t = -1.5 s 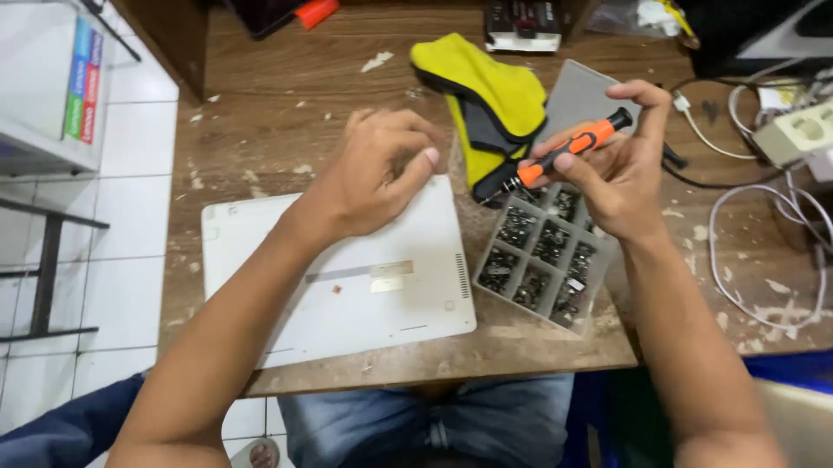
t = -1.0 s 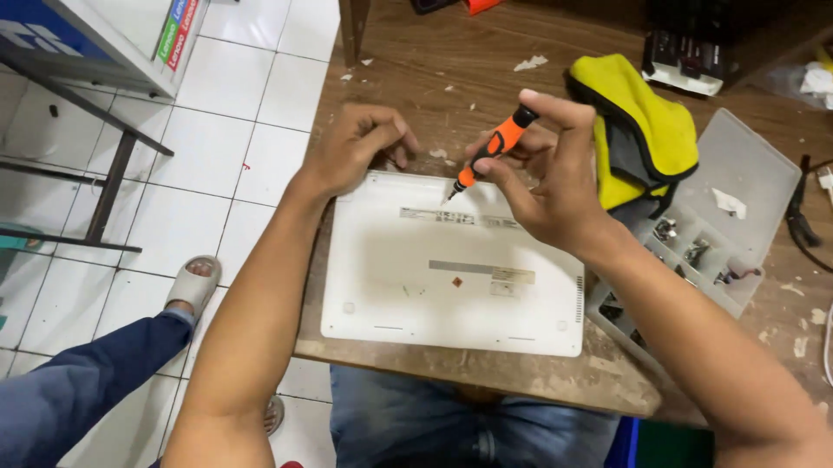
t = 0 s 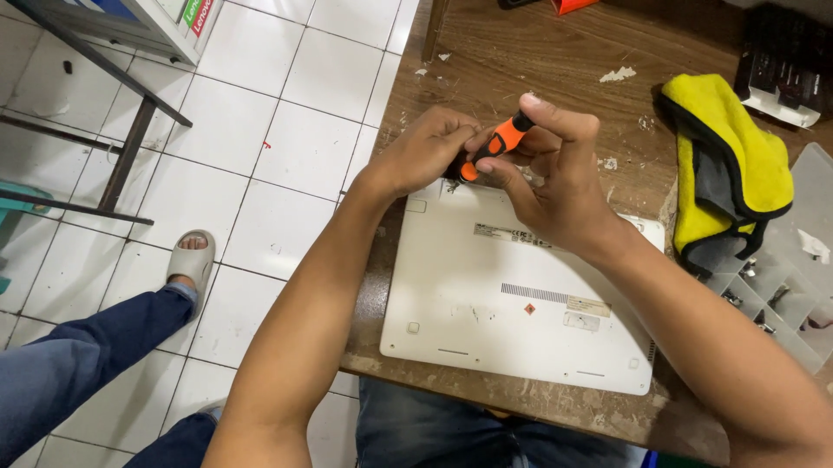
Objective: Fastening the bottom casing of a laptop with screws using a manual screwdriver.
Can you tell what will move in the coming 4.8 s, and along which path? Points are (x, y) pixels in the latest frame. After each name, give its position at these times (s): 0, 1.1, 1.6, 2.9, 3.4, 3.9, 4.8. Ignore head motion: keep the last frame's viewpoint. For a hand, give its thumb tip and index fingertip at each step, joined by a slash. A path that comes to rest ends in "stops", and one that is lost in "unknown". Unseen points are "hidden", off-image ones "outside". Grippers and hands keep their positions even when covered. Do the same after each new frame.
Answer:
orange and black screwdriver: (492, 147) (467, 159) (482, 153) (474, 156) (470, 161) (480, 156) (576, 236)
left hand: (473, 133)/(456, 155) (443, 115)/(484, 112) (449, 109)/(486, 123) (460, 116)/(496, 111) (471, 123)/(505, 119) (489, 125)/(513, 129) (559, 207)/(564, 202)
right hand: (483, 165)/(527, 115) (463, 183)/(479, 140) (450, 188)/(504, 136) (451, 184)/(494, 140) (451, 185)/(483, 147) (461, 176)/(494, 134) (537, 259)/(619, 211)

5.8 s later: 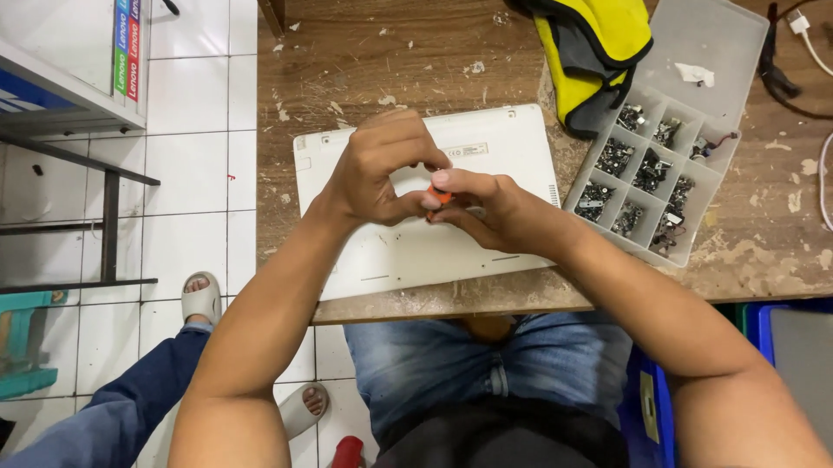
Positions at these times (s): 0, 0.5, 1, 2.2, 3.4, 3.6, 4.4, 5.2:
orange and black screwdriver: (439, 196) (495, 154) (545, 65) (538, 79) (734, 46) (727, 53) (740, 44) (751, 31)
clear plastic screw organizer box: (655, 156) (655, 156) (655, 156) (655, 156) (655, 156) (652, 167) (651, 135) (653, 134)
left hand: (445, 209)/(451, 171) (450, 176)/(465, 140) (466, 184)/(476, 130) (472, 180)/(484, 126) (613, 135)/(618, 130) (623, 132)/(617, 130) (618, 106)/(618, 97) (636, 160)/(625, 138)
right hand: (438, 220)/(434, 176) (473, 191)/(530, 104) (528, 102)/(570, 20) (519, 108)/(557, 38) (676, 96)/outside (671, 97)/(781, 3) (694, 75)/outside (691, 61)/outside

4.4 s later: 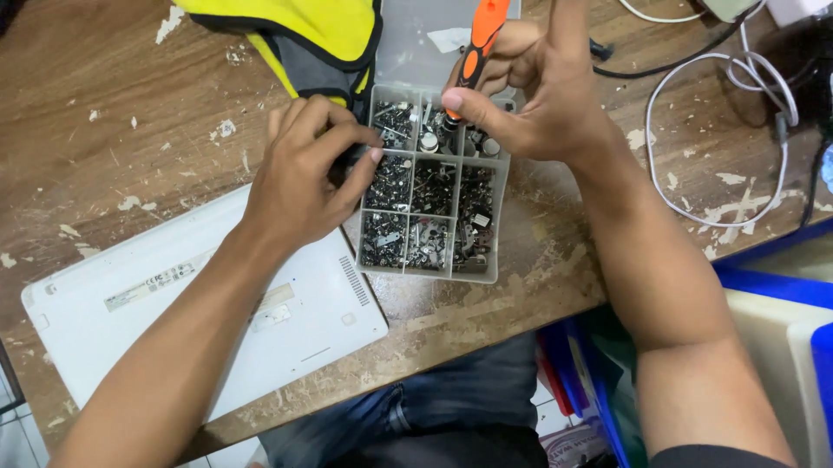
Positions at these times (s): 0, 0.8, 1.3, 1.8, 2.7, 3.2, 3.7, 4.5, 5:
orange and black screwdriver: (475, 55) (476, 41) (466, 48) (466, 57) (448, 81) (454, 90) (462, 90) (450, 118) (437, 192)
left hand: (377, 154)/(375, 141) (407, 220)/(404, 184) (397, 196)/(388, 164) (368, 188)/(373, 169) (399, 214)/(401, 205) (443, 248)/(443, 187) (437, 250)/(421, 199) (278, 168)/(344, 179) (313, 189)/(350, 198)
right hand: (446, 97)/outside (439, 80)/outside (433, 89)/outside (431, 88)/outside (416, 120)/outside (423, 121)/(468, 27) (428, 118)/(479, 28) (420, 152)/(450, 28) (420, 236)/(412, 218)

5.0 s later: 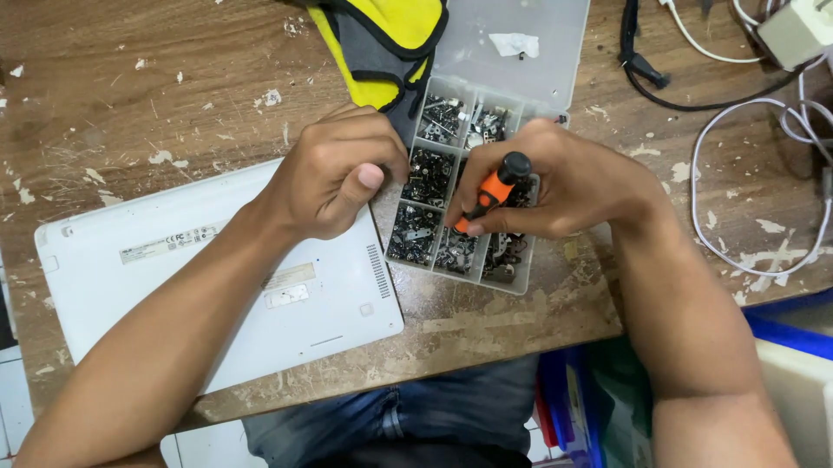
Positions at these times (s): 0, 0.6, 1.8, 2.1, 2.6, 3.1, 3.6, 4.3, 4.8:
orange and black screwdriver: (489, 195) (481, 212) (571, 129) (575, 120) (564, 121) (545, 149) (502, 196) (532, 175) (569, 129)
left hand: (372, 171)/(394, 189) (374, 172)/(394, 193) (463, 228)/(466, 169) (468, 238)/(469, 176) (466, 236)/(463, 170) (448, 235)/(464, 210) (439, 222)/(444, 218) (456, 239)/(468, 186) (468, 232)/(481, 162)
right hand: (464, 238)/(459, 218) (459, 255)/(449, 237) (530, 171)/(555, 132) (540, 158)/(567, 105) (531, 158)/(553, 109) (511, 198)/(517, 161) (479, 233)/(476, 228) (495, 217)/(507, 199) (527, 163)/(552, 131)

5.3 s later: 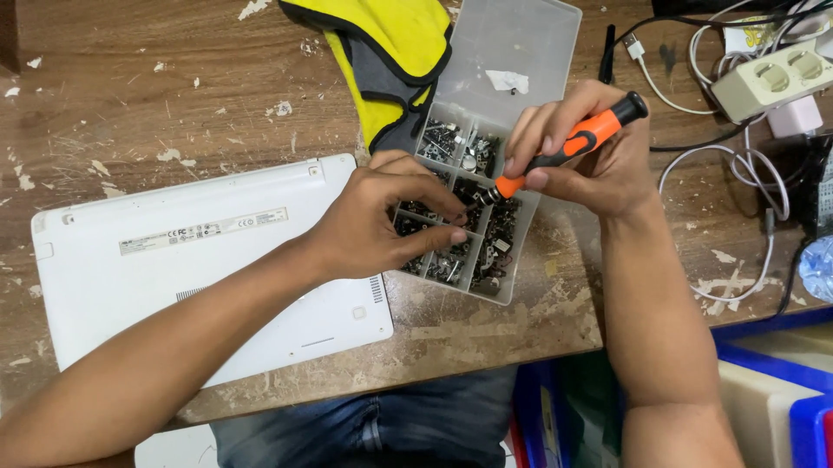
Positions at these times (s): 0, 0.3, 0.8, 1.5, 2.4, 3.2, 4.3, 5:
orange and black screwdriver: (562, 149) (558, 152) (538, 151) (511, 138) (456, 160) (383, 164) (474, 137) (448, 198)
white laptop: (213, 278) (213, 278) (213, 278) (213, 278) (211, 310) stops
left hand: (464, 242)/(461, 216) (461, 229)/(459, 217) (456, 222)/(451, 214) (419, 171)/(422, 166) (340, 221)/(324, 205) (349, 239)/(356, 220) (388, 230)/(380, 223) (388, 233)/(387, 226)
right hand: (525, 181)/(547, 151) (520, 181)/(544, 152) (499, 187)/(521, 148) (482, 157)/(540, 79) (439, 173)/(489, 129) (381, 191)/(396, 125) (455, 164)/(523, 83) (432, 225)/(452, 164)

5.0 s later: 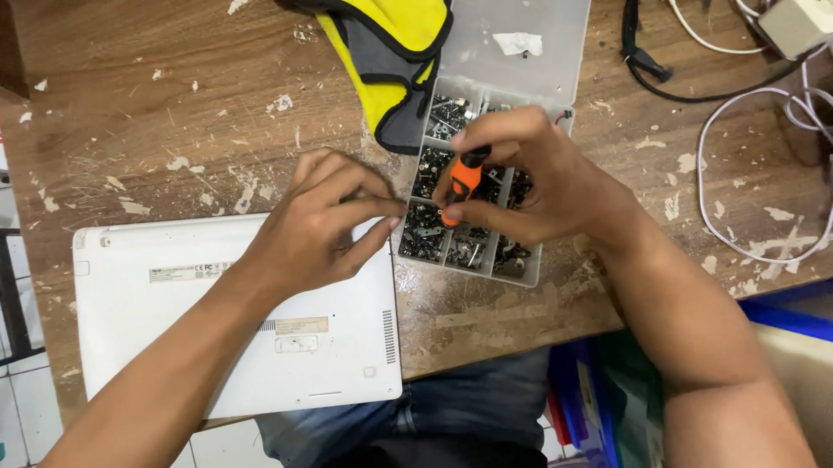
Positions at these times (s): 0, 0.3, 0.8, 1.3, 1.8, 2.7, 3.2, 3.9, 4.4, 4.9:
orange and black screwdriver: (462, 182) (500, 175) (505, 187) (505, 183) (540, 129) (542, 124) (543, 122) (557, 125) (508, 171) (502, 184)
left hand: (403, 223)/(402, 216) (404, 226)/(402, 219) (421, 222)/(415, 212) (437, 210)/(434, 205) (463, 240)/(459, 222) (463, 239)/(454, 225) (461, 234)/(452, 222) (453, 231)/(457, 222) (423, 225)/(424, 230) (433, 218)/(430, 224)
right hand: (448, 212)/(461, 145) (478, 215)/(494, 153) (479, 230)/(488, 192) (477, 220)/(491, 185) (517, 138)/(572, 71) (518, 140)/(568, 70) (518, 138)/(572, 66) (532, 144)/(588, 69) (482, 203)/(498, 169) (478, 213)/(482, 190)

